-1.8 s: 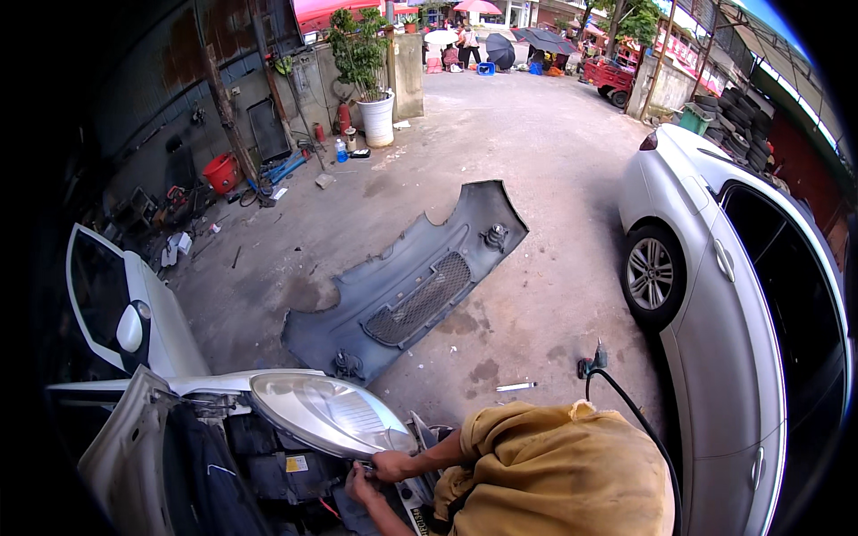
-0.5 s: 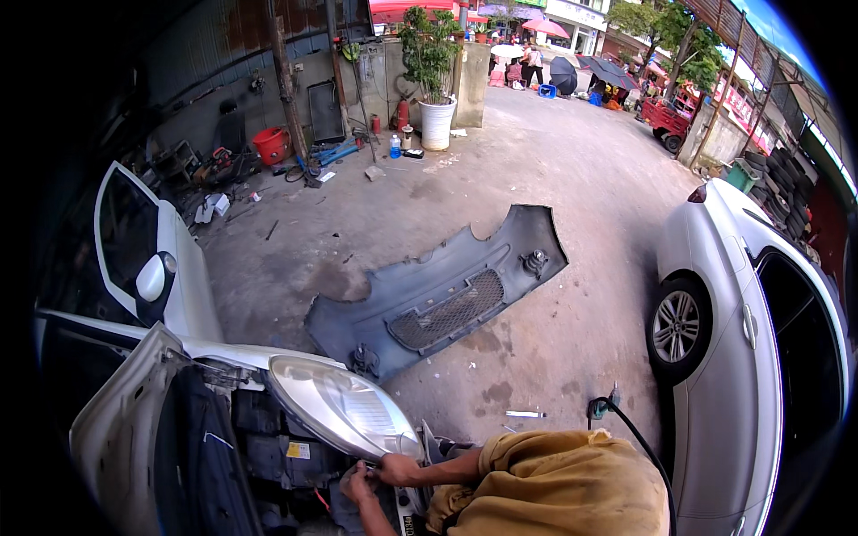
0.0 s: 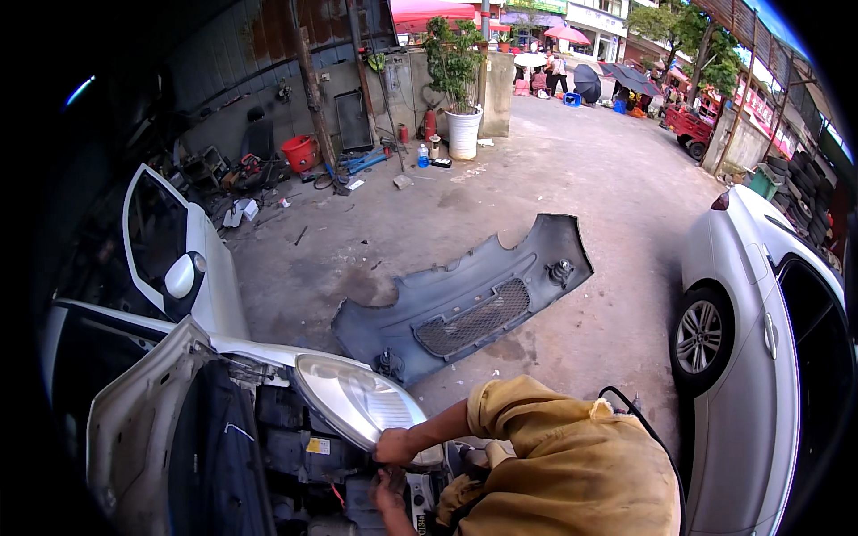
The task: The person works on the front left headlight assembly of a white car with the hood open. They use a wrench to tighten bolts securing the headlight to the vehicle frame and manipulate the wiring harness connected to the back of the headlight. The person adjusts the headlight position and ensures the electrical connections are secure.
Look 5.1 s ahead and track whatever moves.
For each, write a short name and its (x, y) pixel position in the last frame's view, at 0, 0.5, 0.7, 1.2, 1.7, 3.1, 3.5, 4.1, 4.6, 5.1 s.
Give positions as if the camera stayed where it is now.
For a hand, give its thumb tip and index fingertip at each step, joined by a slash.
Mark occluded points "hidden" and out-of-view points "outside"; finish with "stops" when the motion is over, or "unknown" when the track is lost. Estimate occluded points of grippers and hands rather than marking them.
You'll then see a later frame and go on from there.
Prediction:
metal ratchet wrench with extension bar: (387, 468) (388, 471) (385, 472) (391, 479) (394, 479) (380, 471) (381, 483) (384, 526) (348, 527) (350, 521)
left hand: (379, 468)/(386, 468) (377, 467)/(382, 469) (375, 468)/(379, 469) (382, 467)/(387, 471) (388, 474)/(386, 469) (387, 474)/(380, 469) (365, 476)/(361, 470) (364, 522)/(354, 517) (329, 508)/(326, 499) (340, 511)/(334, 501)
right hand: (395, 467)/(395, 457) (389, 476)/(399, 465) (387, 476)/(399, 468) (395, 484)/(406, 476) (405, 484)/(407, 477) (390, 481)/(387, 475) (387, 489)/(383, 481) (391, 528)/(386, 519) (357, 535)/(346, 523) (360, 529)/(341, 516)

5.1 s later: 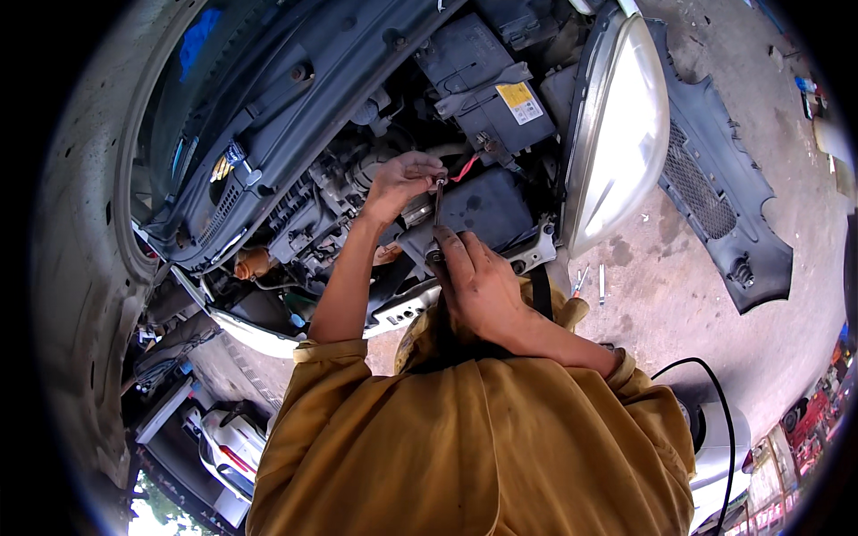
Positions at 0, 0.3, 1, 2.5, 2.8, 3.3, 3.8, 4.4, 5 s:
metal ratchet wrench with extension bar: (437, 221) (450, 222) (470, 219) (444, 188) (441, 188) (436, 183) (434, 182) (429, 185) (427, 181)
left hand: (433, 182)/(440, 163) (449, 190)/(457, 174) (461, 186)/(468, 175) (462, 149)/(457, 151) (462, 152)/(453, 151) (459, 158)/(457, 143) (462, 159)/(459, 146) (452, 167)/(449, 155) (449, 163)/(446, 151)
right hand: (443, 265)/(444, 228) (451, 266)/(457, 229) (472, 250)/(483, 219) (469, 201)/(475, 181) (462, 202)/(472, 182) (461, 197)/(467, 194) (461, 198)/(467, 192) (455, 205)/(460, 197) (458, 199)/(462, 188)

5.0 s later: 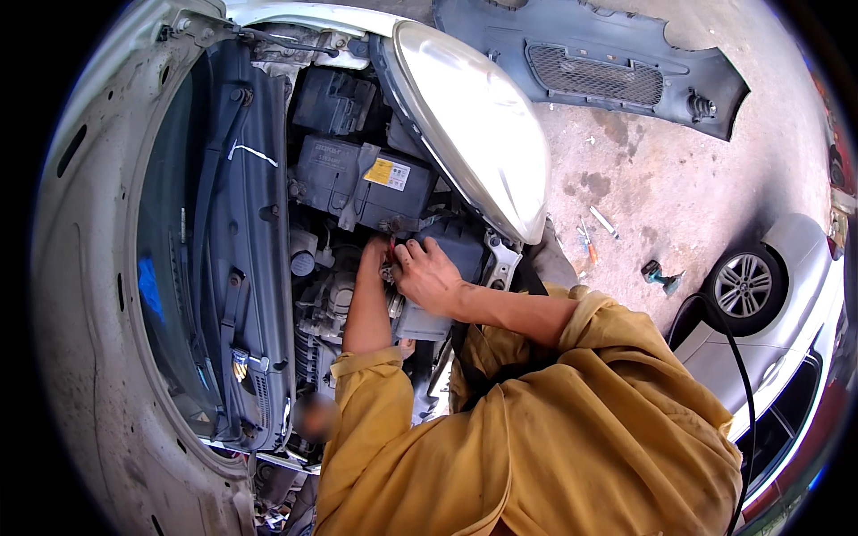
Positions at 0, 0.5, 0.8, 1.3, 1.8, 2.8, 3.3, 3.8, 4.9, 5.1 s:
metal ratchet wrench with extension bar: (387, 273) (389, 271) (388, 273) (391, 268) (389, 261) (384, 258) (387, 257) (395, 246) (385, 253) (384, 245)
left hand: (399, 242)/(390, 234) (400, 239)/(391, 232) (398, 238)/(389, 231) (387, 227)/(383, 226) (388, 252)/(382, 250) (385, 249)/(387, 255) (373, 246)/(382, 241) (373, 231)/(382, 231) (357, 221)/(373, 222) (363, 221)/(379, 223)
right hand: (408, 278)/(406, 266) (414, 270)/(408, 255) (420, 286)/(408, 262) (422, 282)/(409, 260) (422, 293)/(409, 262) (399, 312)/(400, 281) (407, 254)/(401, 239) (422, 269)/(418, 260) (414, 289)/(417, 282) (409, 276)/(413, 267)

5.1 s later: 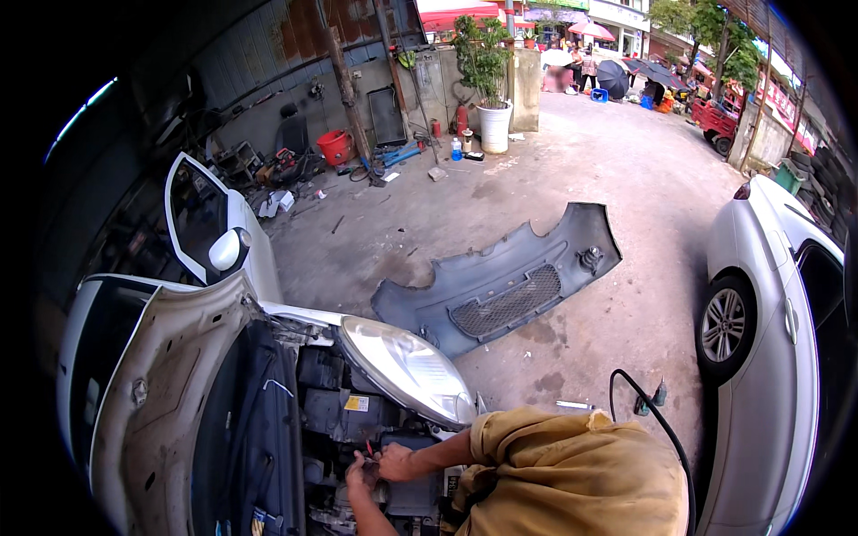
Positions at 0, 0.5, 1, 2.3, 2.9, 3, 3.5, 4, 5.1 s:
right hand: (390, 472)/(393, 467) (393, 465)/(390, 458) (392, 460)/(391, 455) (394, 463)/(393, 457) (393, 483)/(393, 476) (382, 504)/(383, 497) (387, 494)/(384, 488) (385, 490)/(382, 483) (390, 453)/(389, 444)

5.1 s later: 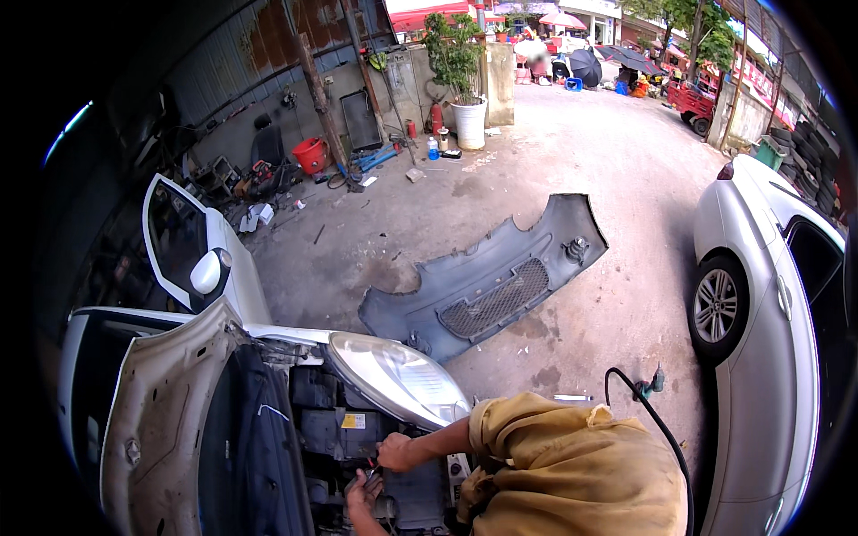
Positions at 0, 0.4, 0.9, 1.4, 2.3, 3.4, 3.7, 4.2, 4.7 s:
right hand: (392, 468)/(390, 459) (395, 477)/(394, 469) (392, 472)/(392, 463) (391, 469)/(390, 462) (395, 489)/(392, 480) (389, 516)/(390, 505) (395, 481)/(395, 472) (395, 496)/(396, 488) (392, 508)/(391, 500)

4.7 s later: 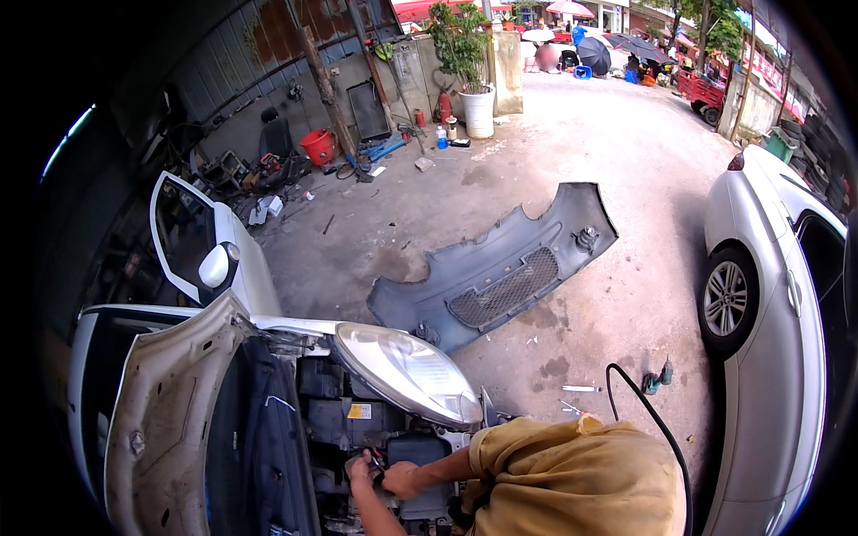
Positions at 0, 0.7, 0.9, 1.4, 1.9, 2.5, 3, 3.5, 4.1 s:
right hand: (397, 494)/(397, 486) (401, 459)/(403, 451) (395, 489)/(398, 481) (390, 494)/(393, 487) (390, 492)/(391, 485) (398, 472)/(398, 467) (393, 475)/(393, 467) (391, 474)/(393, 466) (394, 463)/(396, 454)

